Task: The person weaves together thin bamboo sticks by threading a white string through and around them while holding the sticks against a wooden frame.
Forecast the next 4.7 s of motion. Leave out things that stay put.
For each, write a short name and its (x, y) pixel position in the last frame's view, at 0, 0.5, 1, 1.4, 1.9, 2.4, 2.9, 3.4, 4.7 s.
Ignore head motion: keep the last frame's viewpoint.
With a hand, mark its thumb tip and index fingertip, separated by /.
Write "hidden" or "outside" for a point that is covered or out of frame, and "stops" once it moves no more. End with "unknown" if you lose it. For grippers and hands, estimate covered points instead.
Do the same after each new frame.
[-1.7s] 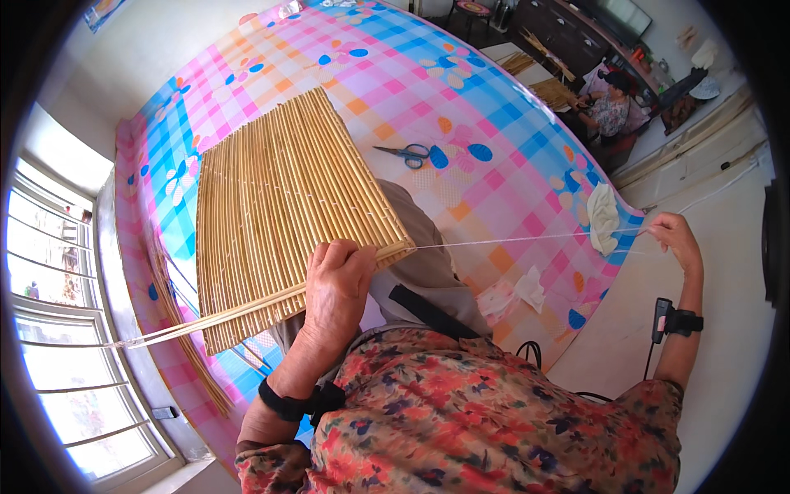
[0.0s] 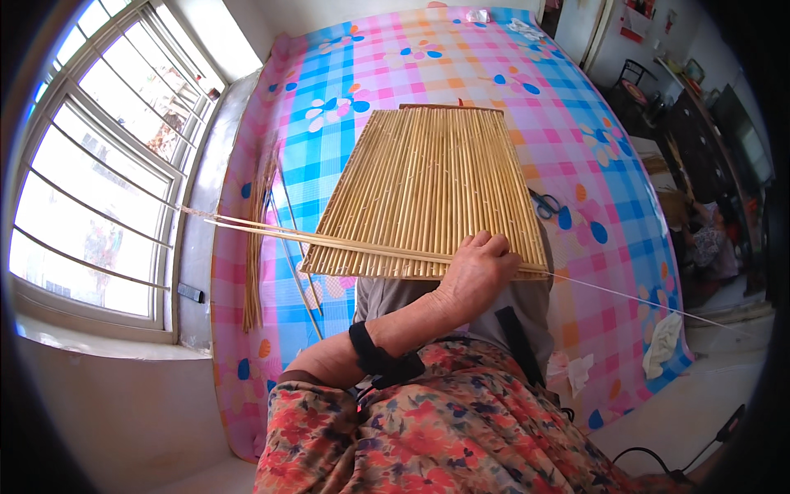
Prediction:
woven bamboo stick panel: (430, 188) (425, 188) (445, 195) (444, 194) (461, 192) (467, 188) (465, 189) (460, 188) (457, 193)
bunch of long thin bamboo sticks: (368, 247) (367, 247) (394, 250) (393, 254) (413, 256) (418, 256) (414, 257) (413, 259) (407, 257)
white string: hidden hidden (652, 312) (644, 314) (556, 289) (528, 280) (532, 278) hidden (546, 290)
left hand: (507, 271)/(510, 266) (507, 273)/(509, 268) (502, 272)/(510, 261) (498, 271)/(505, 260) (493, 273)/(500, 260) (485, 277)/(496, 264) (487, 279)/(499, 265) stops

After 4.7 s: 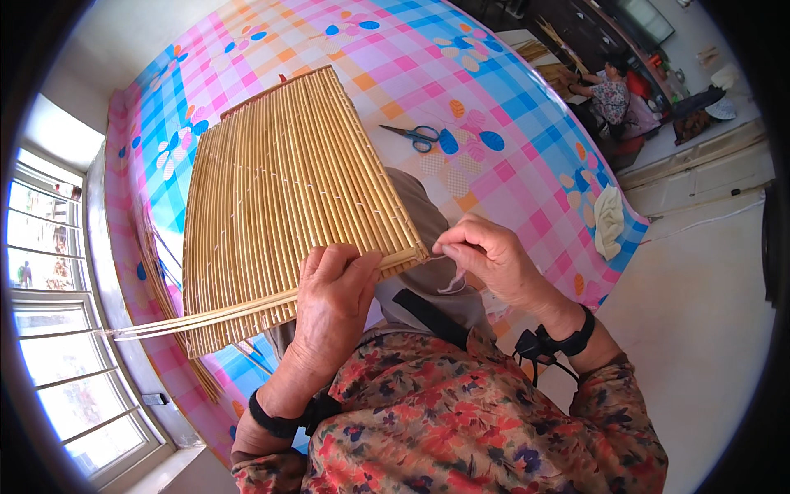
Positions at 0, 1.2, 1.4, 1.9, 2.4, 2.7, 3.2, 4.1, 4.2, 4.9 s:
white string: (442, 258) (430, 279) (430, 278) (426, 281) (444, 302) (436, 305) (431, 305) stops
right hand: (445, 251)/(438, 245) (426, 255)/(425, 246) (424, 253)/(426, 243) (423, 255)/(423, 245) (431, 271)/(430, 262) (429, 277)/(428, 270) (423, 278)/(423, 266) stops

